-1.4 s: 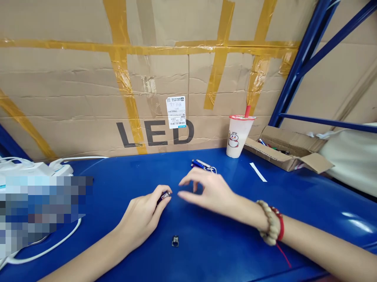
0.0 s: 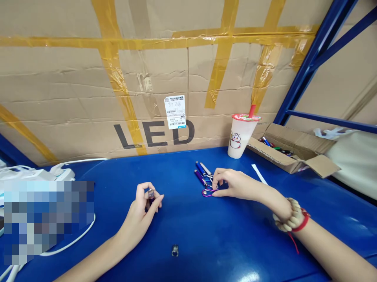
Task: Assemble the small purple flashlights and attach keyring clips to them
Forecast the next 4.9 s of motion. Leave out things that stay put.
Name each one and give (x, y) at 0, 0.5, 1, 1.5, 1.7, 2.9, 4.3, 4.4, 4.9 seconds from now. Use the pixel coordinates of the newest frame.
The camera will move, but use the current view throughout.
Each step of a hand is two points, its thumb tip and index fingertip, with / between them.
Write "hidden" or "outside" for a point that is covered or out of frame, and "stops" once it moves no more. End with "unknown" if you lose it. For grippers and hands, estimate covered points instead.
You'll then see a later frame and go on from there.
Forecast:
purple flashlight body: (150, 196) (150, 196) (151, 197) (155, 197) (157, 197) (163, 206) (166, 207) (165, 208) (166, 210)
small dark flashlight end cap: (175, 251) (175, 251) (175, 251) (175, 251) (175, 251) hidden (190, 198) (189, 200) (175, 194)
purple carabiner keyring clip: (209, 192) (214, 192) (214, 192) (192, 207) (184, 204) stops
left hand: (160, 194)/(155, 192) (161, 193)/(154, 191) (162, 195)/(156, 194) (161, 196)/(162, 199) (161, 196)/(163, 199) (166, 205)/(166, 210) (170, 208)/(171, 211) (171, 209)/(171, 211) (171, 213)/(170, 213)
right hand: (212, 194)/(214, 190) (214, 172)/(218, 174) (212, 182)/(216, 183) (192, 211)/(191, 206) (195, 186)/(192, 186) unknown

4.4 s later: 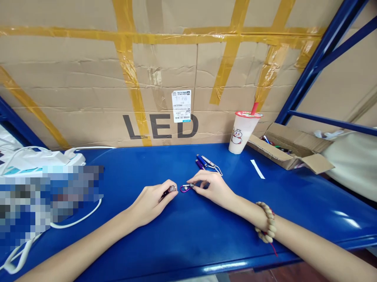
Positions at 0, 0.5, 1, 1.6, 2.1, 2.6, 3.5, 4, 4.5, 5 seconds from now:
purple flashlight body: (170, 190) (171, 192) (176, 199) (176, 197) stops
small dark flashlight end cap: (191, 185) (180, 177) (179, 183) (178, 191) (179, 186) (178, 190) (177, 192) (180, 192) (178, 193) (176, 194)
left hand: (176, 190)/(175, 193) (175, 194)/(174, 195) (178, 201)/(176, 203) (178, 200)/(176, 201) (179, 196)/(177, 196) (180, 196)/(179, 196) (177, 197)/(179, 197) stops
right hand: (194, 185)/(187, 184) (181, 177)/(176, 178) (177, 196)/(171, 197) (179, 191)/(170, 189) (184, 185)/(170, 181) (185, 190)/(170, 186) (178, 192)/(174, 191) (178, 193)/(179, 195) (178, 192)/(177, 196) (177, 193)/(176, 195)

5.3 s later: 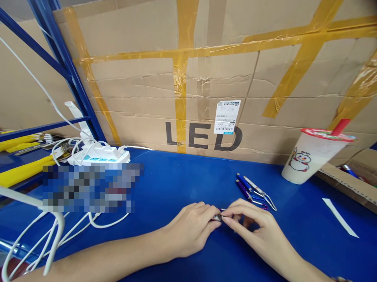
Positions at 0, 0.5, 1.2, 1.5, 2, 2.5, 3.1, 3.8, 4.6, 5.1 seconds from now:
purple flashlight body: (216, 218) (216, 216) (216, 219) (216, 219) (216, 219) (216, 220) (216, 221) (216, 224) (214, 228) (214, 227)
small dark flashlight end cap: (220, 218) (221, 216) (220, 218) (221, 218) (221, 217) (221, 220) (222, 220) (222, 224) (220, 233) (220, 231)
left hand: (217, 221)/(218, 223) (217, 220)/(217, 224) (218, 223)/(218, 226) (218, 222)/(218, 226) (219, 223)/(216, 228) (220, 224)/(218, 228) (221, 226)/(217, 229) (221, 228)/(216, 232) (217, 229)/(215, 232) (218, 230)/(217, 232)
right hand: (223, 216)/(220, 219) (223, 214)/(221, 217) (221, 216)/(221, 219) (221, 216)/(221, 219) (221, 216)/(221, 220) (219, 219)/(220, 223) (219, 220)/(221, 226) (218, 223)/(219, 229) (218, 234)/(217, 236) (220, 234)/(218, 235)

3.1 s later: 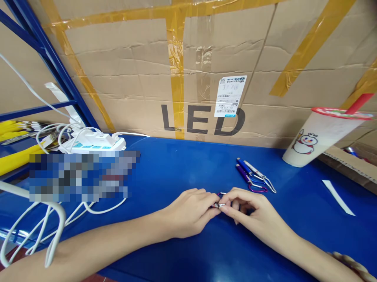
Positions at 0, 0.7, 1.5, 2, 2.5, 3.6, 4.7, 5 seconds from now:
small dark flashlight end cap: (221, 204) (221, 208) (218, 216) (219, 214) (220, 202) (222, 203) (223, 212) (223, 209)
left hand: (220, 209)/(216, 212) (220, 211)/(214, 214) (215, 212)/(214, 215) (217, 213)/(216, 214) (218, 206)/(216, 209) (217, 206)/(219, 208) (218, 213)/(218, 213) (218, 211)/(222, 205)
right hand: (219, 204)/(220, 209) (218, 207)/(218, 213) (217, 218)/(216, 219) (219, 217)/(217, 218) (221, 202)/(219, 203) (220, 205)/(220, 207) (216, 214)/(226, 221) (217, 208)/(228, 220)

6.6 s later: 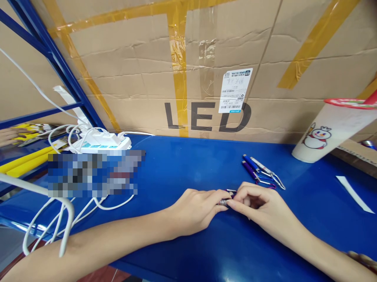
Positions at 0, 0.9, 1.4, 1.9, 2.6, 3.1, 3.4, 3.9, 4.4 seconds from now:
left hand: (224, 207)/(229, 200) (224, 206)/(226, 203) (225, 207)/(227, 206) (222, 202)/(225, 202) (222, 204)/(224, 203) (222, 205)/(223, 203) (222, 205)/(223, 203) (222, 205)/(222, 203) (223, 208)/(225, 208)
right hand: (226, 199)/(236, 210) (226, 202)/(232, 209) (225, 205)/(236, 214) (227, 205)/(230, 204) (227, 206)/(230, 202) (226, 206)/(230, 203) (227, 207)/(230, 203) (226, 205)/(230, 202) (222, 212)/(235, 217)

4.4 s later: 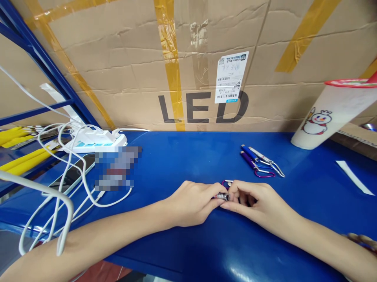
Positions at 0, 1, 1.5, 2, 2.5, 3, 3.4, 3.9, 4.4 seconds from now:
purple flashlight body: (221, 196) (219, 192) (211, 186) (213, 189) (214, 188) (213, 192) stops
small dark flashlight end cap: (227, 197) (225, 194) (218, 187) (219, 189) (218, 189) (218, 193) (218, 192) (218, 190) (219, 194)
left hand: (221, 199)/(223, 199) (219, 196)/(222, 194) (212, 189)/(212, 189) (210, 191)/(209, 190) (213, 192)/(211, 193) (214, 196)/(215, 194) (215, 195)/(215, 194) (215, 192)/(214, 193) (214, 193)/(213, 196)
right hand: (219, 203)/(233, 207) (221, 197)/(225, 192) (212, 188)/(219, 188) (212, 194)/(219, 191) (212, 193)/(221, 193) (213, 198)/(226, 194) (213, 196)/(225, 193) (213, 194)/(224, 194) (214, 199)/(225, 196)

